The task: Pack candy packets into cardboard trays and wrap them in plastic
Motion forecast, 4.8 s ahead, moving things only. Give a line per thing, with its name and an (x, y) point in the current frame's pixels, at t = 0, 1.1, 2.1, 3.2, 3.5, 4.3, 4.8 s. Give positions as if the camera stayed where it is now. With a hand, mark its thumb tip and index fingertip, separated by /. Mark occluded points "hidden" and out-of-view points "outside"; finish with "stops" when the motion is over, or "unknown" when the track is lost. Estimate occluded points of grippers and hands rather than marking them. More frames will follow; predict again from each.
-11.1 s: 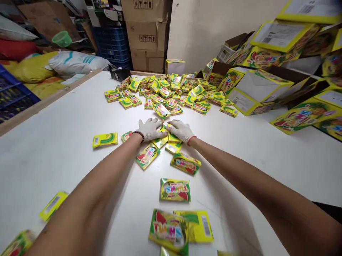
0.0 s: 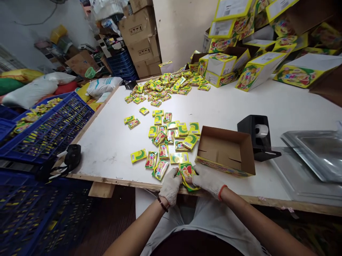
stack of candy packets: (188, 176) (170, 170) (174, 166) (178, 158) (191, 167) (190, 174) (182, 176)
left hand: (181, 173)/(185, 169) (165, 166)/(167, 167) (168, 165)/(172, 161) (170, 157)/(172, 156) (169, 179)/(173, 166) (178, 158)/(182, 152) (154, 161)/(149, 162)
right hand: (186, 178)/(189, 175) (168, 167)/(172, 160) (185, 176)/(179, 174) (184, 160)/(181, 157) (199, 168)/(193, 164) (198, 178)/(189, 171) (189, 178)/(178, 166)

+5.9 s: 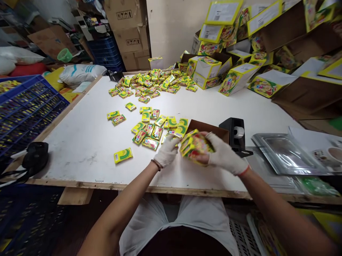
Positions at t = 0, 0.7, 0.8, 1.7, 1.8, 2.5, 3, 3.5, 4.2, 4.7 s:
open cardboard tray: (209, 133) (203, 167) stops
stack of candy packets: (194, 146) (194, 183) (193, 181) stops
stack of candy packets: hidden hidden hidden (159, 147) (167, 140) (156, 141) (154, 139) (152, 143) (149, 148) (138, 153)
left hand: (175, 148)/(180, 142) (182, 171)/(177, 159) (183, 172)/(178, 159) (151, 149)/(157, 151) (151, 146)/(153, 144) (155, 150)/(152, 143) (143, 143)/(144, 140) (149, 133)/(145, 132) (139, 127)/(137, 122) (119, 143)/(129, 139)
right hand: (194, 157)/(194, 138) (187, 173)/(192, 179) (186, 170)/(190, 180) (154, 148)/(157, 146) (159, 140)/(162, 138) (151, 138)/(154, 139) (149, 139)/(151, 137) unknown

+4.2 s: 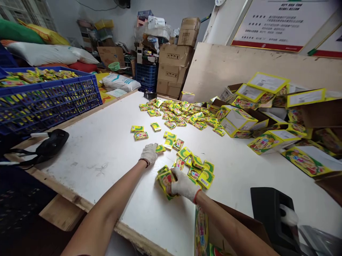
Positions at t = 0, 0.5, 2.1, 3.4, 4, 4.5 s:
open cardboard tray: (230, 233) (230, 233) hidden (236, 253) stops
stack of candy packets: (167, 182) (155, 185) (225, 235) (219, 235) (224, 238) (224, 238)
stack of candy packets: hidden hidden hidden (192, 180) (183, 177) (196, 174)
left hand: (161, 152)/(160, 145) (141, 165)/(148, 161) unknown
right hand: (166, 190)/(166, 177) (153, 194)/(158, 179) (228, 236)/(215, 231) (221, 226)/(214, 225) (208, 176)/(200, 171) (198, 180)/(197, 172)

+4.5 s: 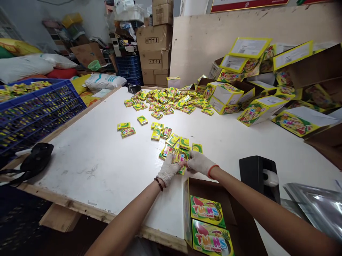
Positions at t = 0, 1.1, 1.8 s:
stack of candy packets: (181, 159) (187, 145) (201, 151)
left hand: (185, 160)/(180, 158) (178, 149)/(181, 148) (190, 159)/(184, 152)
right hand: (182, 164)/(183, 156) (188, 145)/(186, 143) (203, 150)/(195, 150)

